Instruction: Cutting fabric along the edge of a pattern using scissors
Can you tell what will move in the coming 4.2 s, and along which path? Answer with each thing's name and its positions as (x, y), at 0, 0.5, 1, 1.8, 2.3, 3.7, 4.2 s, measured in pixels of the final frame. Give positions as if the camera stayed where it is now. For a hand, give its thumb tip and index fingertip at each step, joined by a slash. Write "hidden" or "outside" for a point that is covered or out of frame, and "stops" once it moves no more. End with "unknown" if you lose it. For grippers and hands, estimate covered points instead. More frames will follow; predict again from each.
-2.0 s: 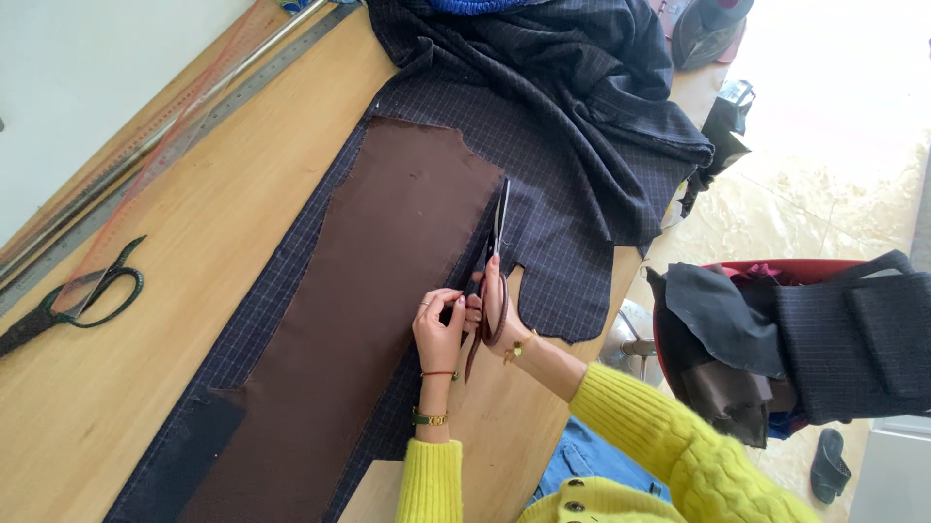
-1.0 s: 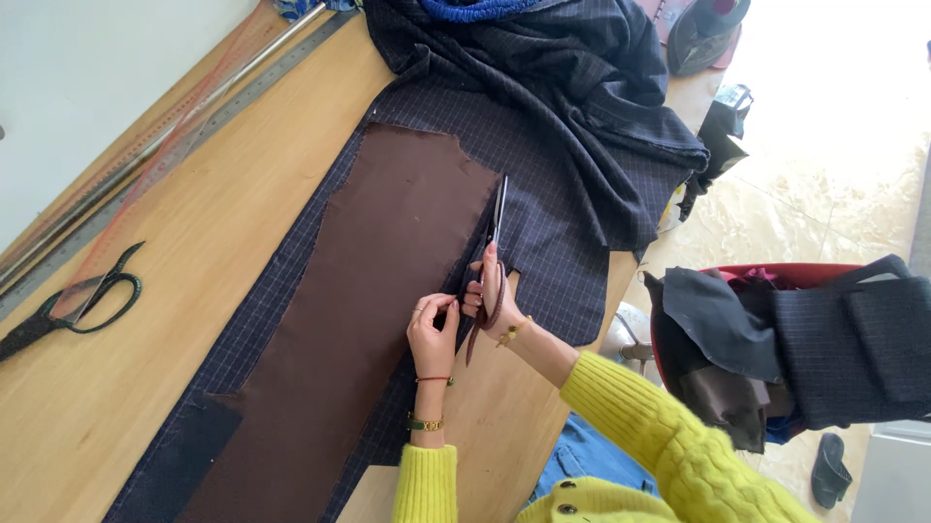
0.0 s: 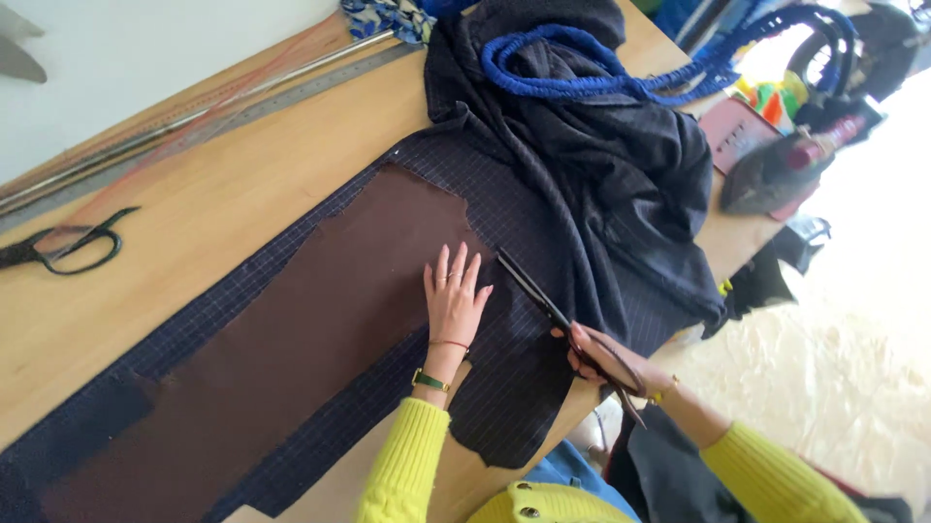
tailor's scissors with reddish-brown handles: (570, 331) (572, 311) (563, 308) (554, 304) (548, 299) (515, 304) (496, 303)
left hand: (490, 286)/(478, 256) (499, 280)/(485, 251) (499, 278)/(485, 249) (490, 263)/(482, 247) (481, 258)/(480, 252) (444, 245)/(442, 245) (435, 240)/(434, 240)
right hand: (567, 319)/(561, 363) (578, 313)/(551, 321) (569, 312)/(546, 319) (554, 302)/(542, 316) (550, 298)/(539, 312) (519, 299)/(505, 313) (495, 300)/(481, 317)

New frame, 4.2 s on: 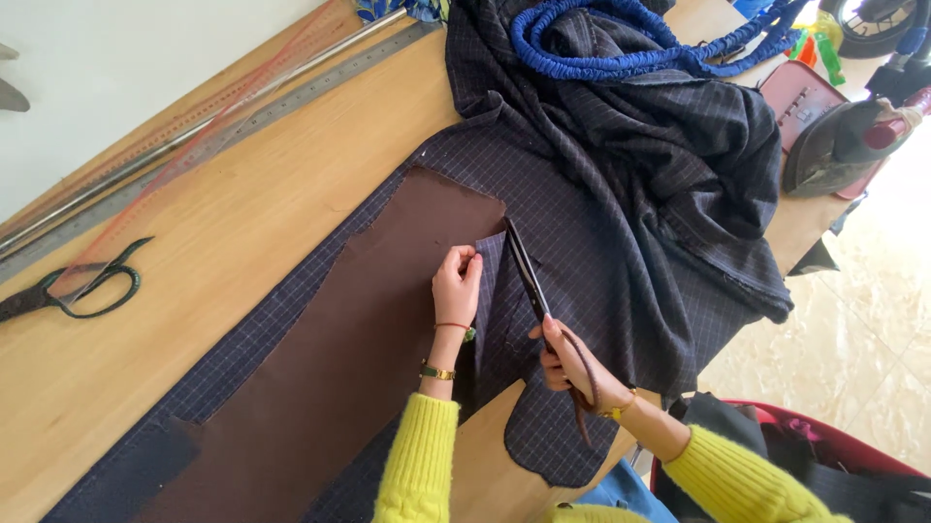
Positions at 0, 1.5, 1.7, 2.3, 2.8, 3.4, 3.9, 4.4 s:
tailor's scissors with reddish-brown handles: (548, 321) (501, 310) (503, 310) (502, 307) (537, 314) (601, 258) (592, 226) (586, 225)
dark navy checked fabric: (560, 235) (562, 236) (564, 236) (562, 237) (569, 235) (544, 188) stops
left hand: (478, 256)/(475, 254) (469, 253)/(466, 250) (468, 253)/(466, 251) (469, 253)/(467, 251) (479, 253)/(473, 253) (473, 199)/(447, 174) (479, 189)/(434, 164) (469, 188)/(433, 165)
right hand: (549, 320)/(531, 335) (504, 307)/(478, 318) (506, 306)/(478, 319) (499, 299)/(481, 316) (544, 303)/(517, 322) (602, 246)/(585, 269) (596, 226)/(582, 239) (589, 226)/(578, 243)

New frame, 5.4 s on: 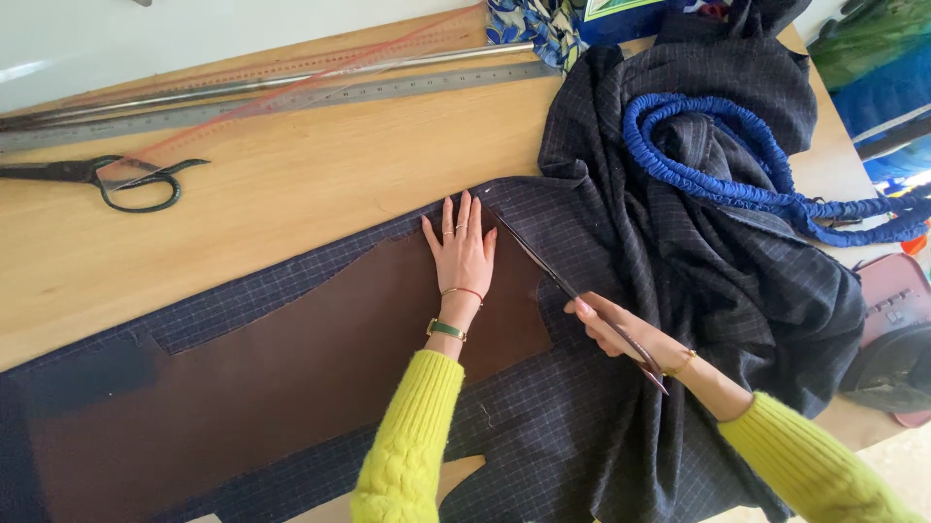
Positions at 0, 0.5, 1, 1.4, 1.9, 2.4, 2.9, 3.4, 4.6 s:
tailor's scissors with reddish-brown handles: (579, 301) (566, 288) (557, 279) (568, 272) (583, 179) (558, 140) (560, 140) (554, 137) (534, 151)
left hand: (495, 230)/(477, 199) (491, 228)/(475, 198) (493, 229)/(473, 200) (497, 230)/(473, 201) (518, 242)/(479, 211) stops
right hand: (576, 302)/(569, 315) (559, 286)/(558, 301) (552, 278)/(562, 289) (569, 277)/(557, 286) (590, 191)/(564, 188) (576, 144)/(550, 160) (575, 143)/(549, 157) (574, 143)/(547, 149) (554, 157)/(530, 165)

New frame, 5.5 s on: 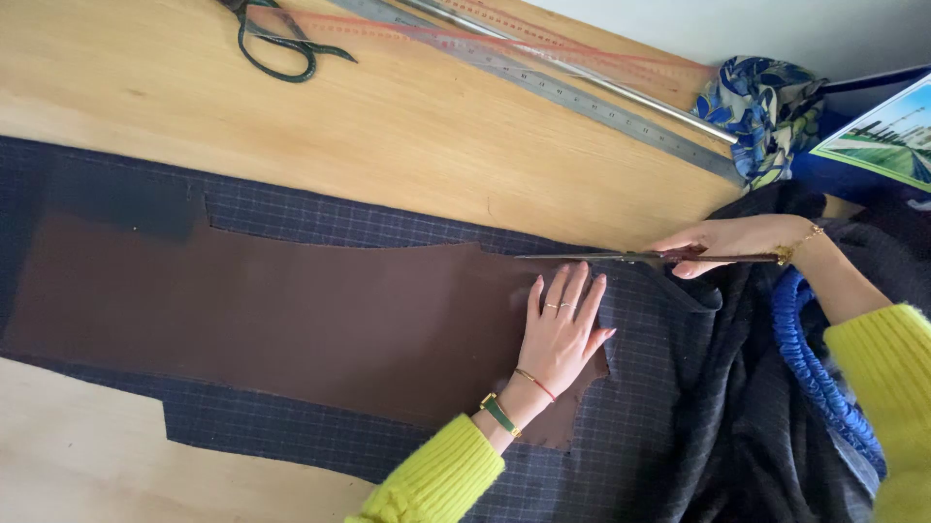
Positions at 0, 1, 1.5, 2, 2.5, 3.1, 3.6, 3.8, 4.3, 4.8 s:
tailor's scissors with reddish-brown handles: (658, 257) (668, 264) (666, 264) (664, 266) (656, 265) (630, 266) (625, 266) (623, 266) (616, 268) (726, 311)
left hand: (610, 329)/(602, 279) (607, 329)/(598, 279) (608, 330)/(597, 277) (608, 330)/(597, 277) (590, 319)/(559, 281) (515, 299)/(485, 258) (514, 296)/(483, 256) (512, 293)/(477, 254) (512, 293)/(475, 254) (534, 304)/(513, 262)
right hand: (671, 279)/(638, 271) (691, 287)/(648, 271) (688, 288)/(652, 269) (682, 285)/(664, 293) (678, 287)/(645, 283) (649, 288)/(618, 277) (638, 284)/(665, 283) (637, 287)/(659, 283) (629, 284)/(612, 287) (737, 355)/(704, 310)

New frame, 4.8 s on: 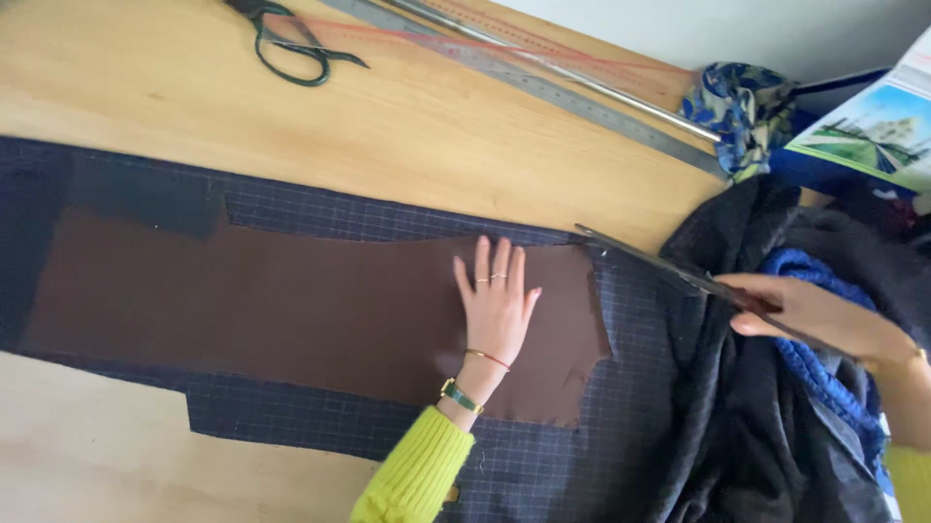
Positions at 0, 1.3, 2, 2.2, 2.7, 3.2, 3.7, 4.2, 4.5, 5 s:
tailor's scissors with reddish-brown handles: (716, 288) (586, 397) (540, 375) (541, 373) (548, 376) (565, 380) (565, 388) (559, 390) (545, 376) (532, 367)
left hand: (540, 289)/(520, 250) (456, 322)/(460, 321) (422, 286)/(433, 274) (476, 264)/(471, 250) (511, 271)/(487, 283) (513, 295)/(486, 275) (519, 292)/(487, 275) (491, 290)/(486, 290) (488, 289)/(485, 298) (491, 288)/(485, 299)
right hand: (727, 326)/(696, 289) (614, 416)/(566, 392) (546, 390)/(521, 365) (550, 391)/(525, 360) (554, 390)/(539, 361) (571, 402)/(555, 368) (571, 409)/(553, 374) (568, 414)/(552, 377) (556, 396)/(532, 365) (532, 383)/(516, 377)

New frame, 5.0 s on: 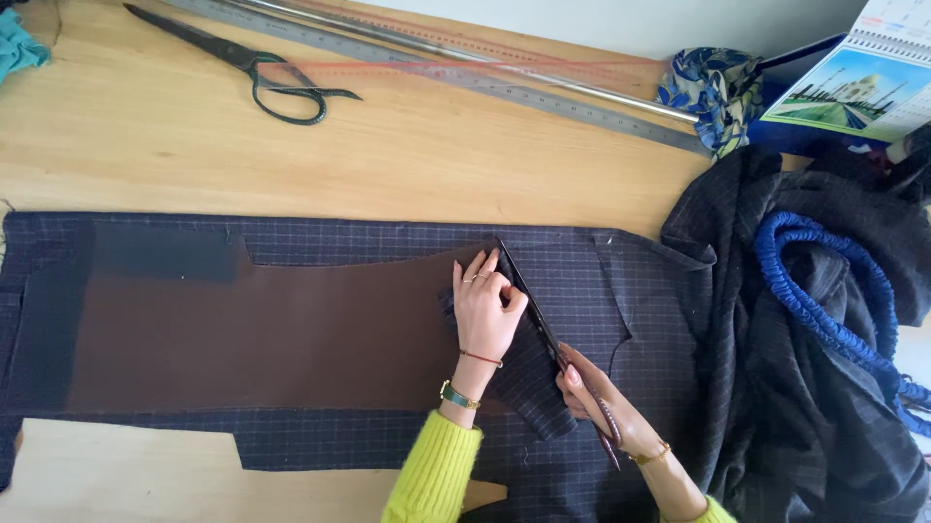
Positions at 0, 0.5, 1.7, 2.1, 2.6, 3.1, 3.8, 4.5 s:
tailor's scissors with reddish-brown handles: (560, 357) (558, 357) (580, 219) (576, 221) (570, 222) (537, 229) (505, 239) (472, 247)
dark navy checked fabric: (650, 331) (648, 330) (624, 312) (623, 313) (622, 314) (620, 317) (612, 318) (609, 316)
left hand: (508, 289)/(504, 300) (508, 290)/(505, 301) (524, 277)/(511, 271) (523, 279)/(513, 274) (524, 279)/(513, 275) (528, 278)/(517, 267) (525, 278)/(517, 270) (534, 276)/(531, 280)
right hand: (563, 372)/(546, 370) (554, 364)/(565, 382) (601, 224)/(569, 227) (599, 236)/(565, 223) (590, 235)/(562, 236) (547, 247)/(525, 230) (510, 259)/(499, 242) (479, 261)/(481, 259)

